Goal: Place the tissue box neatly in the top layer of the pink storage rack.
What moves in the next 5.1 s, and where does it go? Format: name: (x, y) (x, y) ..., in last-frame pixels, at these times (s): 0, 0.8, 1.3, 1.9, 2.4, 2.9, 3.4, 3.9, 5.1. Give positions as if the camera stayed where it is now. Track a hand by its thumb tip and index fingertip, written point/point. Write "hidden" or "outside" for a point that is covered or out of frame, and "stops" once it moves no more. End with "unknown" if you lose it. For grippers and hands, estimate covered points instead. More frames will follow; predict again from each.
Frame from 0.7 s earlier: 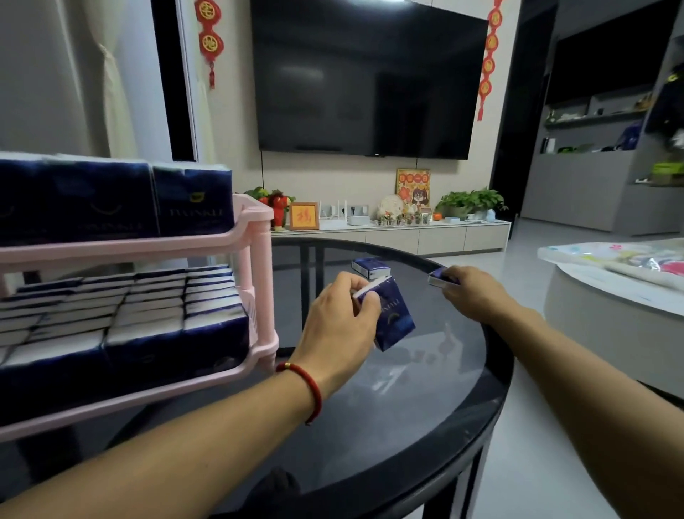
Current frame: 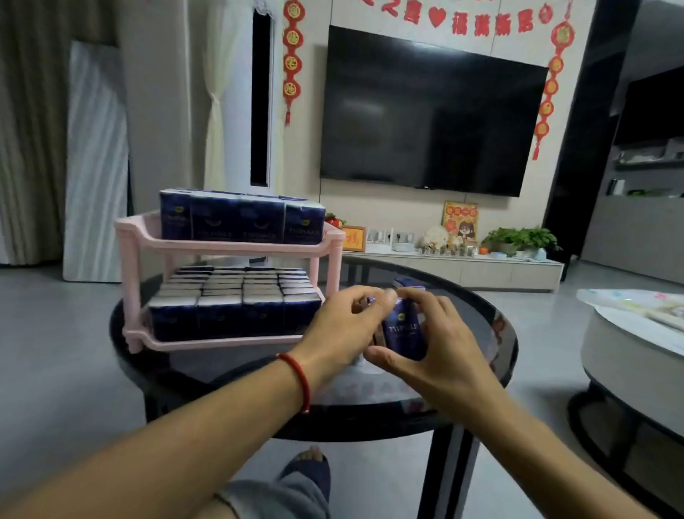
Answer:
dark blue tissue pack: (379, 324) (154, 179) hidden hidden hidden hidden hidden hidden hidden
dark blue tissue pack: (404, 327) (148, 193) (173, 214) (170, 211) (167, 212) (167, 212) (167, 212) (167, 212) hidden
dark blue tissue pack: (409, 284) (409, 284) (409, 284) (409, 284) (409, 284) (409, 284) (409, 284) (403, 283) (131, 181)
left hand: (393, 293)/(393, 296) (136, 193)/(160, 142) (173, 217)/(200, 197) (200, 219)/(216, 168) (195, 132)/(217, 158) (203, 147)/(226, 197) (227, 124)/(247, 133) (398, 331)/(410, 319) (126, 183)/(139, 130)
right hand: (370, 356)/(396, 289) (220, 229)/(208, 179) (226, 231)/(216, 186) (271, 205)/(267, 183) (319, 154)/(298, 172) (303, 160)/(273, 192) (373, 187)/(340, 209) (399, 291)/(403, 275) (251, 236)/(237, 195)

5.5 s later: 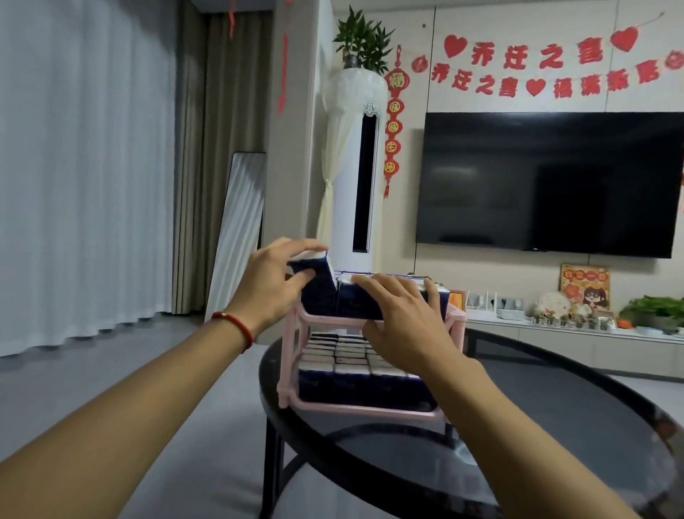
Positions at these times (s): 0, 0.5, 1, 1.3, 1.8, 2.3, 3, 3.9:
dark blue tissue pack: (316, 281) (323, 297) stops
left hand: (308, 272)/(324, 246) (322, 296)/(339, 271) (341, 267)/(336, 287) (343, 261)/(344, 266) (329, 239)/(348, 255) (328, 238)/(329, 248) (359, 278)/(374, 270) (341, 269)/(355, 269)
right hand: (365, 316)/(355, 272) (363, 322)/(353, 272) (390, 273)/(384, 279) (407, 253)/(390, 268) (424, 235)/(399, 253) (431, 229)/(410, 262) (372, 300)/(365, 267) (378, 311)/(370, 271)

